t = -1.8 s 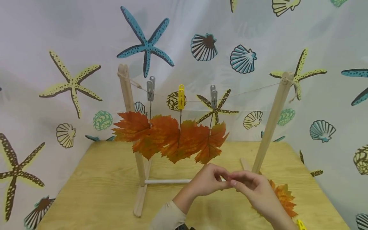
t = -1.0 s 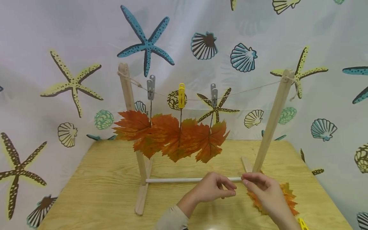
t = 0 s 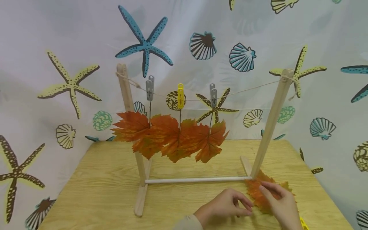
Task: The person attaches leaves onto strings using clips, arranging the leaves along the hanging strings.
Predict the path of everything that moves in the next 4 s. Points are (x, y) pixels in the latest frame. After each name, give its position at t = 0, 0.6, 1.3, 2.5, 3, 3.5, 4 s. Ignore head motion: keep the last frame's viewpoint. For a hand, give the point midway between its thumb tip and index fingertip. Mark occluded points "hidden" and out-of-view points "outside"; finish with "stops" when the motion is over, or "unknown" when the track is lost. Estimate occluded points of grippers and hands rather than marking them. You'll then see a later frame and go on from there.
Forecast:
orange maple leaf: (265, 189) (265, 189) (265, 189) (265, 189) (273, 191) (275, 191) (272, 189)
yellow plastic clothespin: (304, 224) (304, 224) (304, 224) (307, 224) (305, 223) (306, 210) (298, 199)
left hand: (235, 200) (248, 204) (259, 207) (265, 206) (261, 204) (265, 202) (265, 191)
right hand: (242, 175) (254, 185) (269, 197) (280, 210) (281, 212) (284, 201) (280, 188)

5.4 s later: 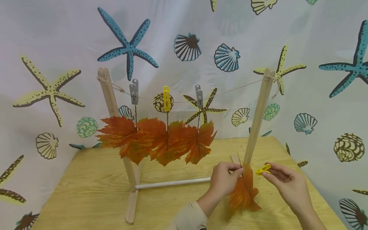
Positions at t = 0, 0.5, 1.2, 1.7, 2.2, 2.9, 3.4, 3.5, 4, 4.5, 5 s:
orange maple leaf: (244, 194) (237, 191) (230, 180) (229, 171) (228, 162) (228, 152) (227, 140) (226, 139) (227, 131) (227, 131) (225, 136)
yellow plastic clothespin: (263, 169) (254, 160) (245, 146) (242, 132) (240, 121) (239, 107) (234, 92) (234, 89) (231, 87) (229, 85) (229, 89)
left hand: (229, 163) (224, 163) (220, 154) (218, 146) (219, 138) (216, 129) (214, 118) (214, 116) (213, 110) (212, 110) (213, 113)
right hand: (247, 161) (237, 155) (228, 140) (225, 127) (224, 117) (223, 105) (219, 92) (219, 89) (215, 86) stops

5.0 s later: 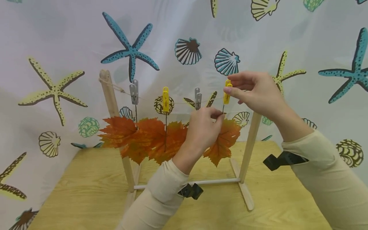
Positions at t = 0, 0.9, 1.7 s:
left hand: (212, 116) (207, 120) (195, 137)
right hand: (212, 89) (223, 92) (222, 125)

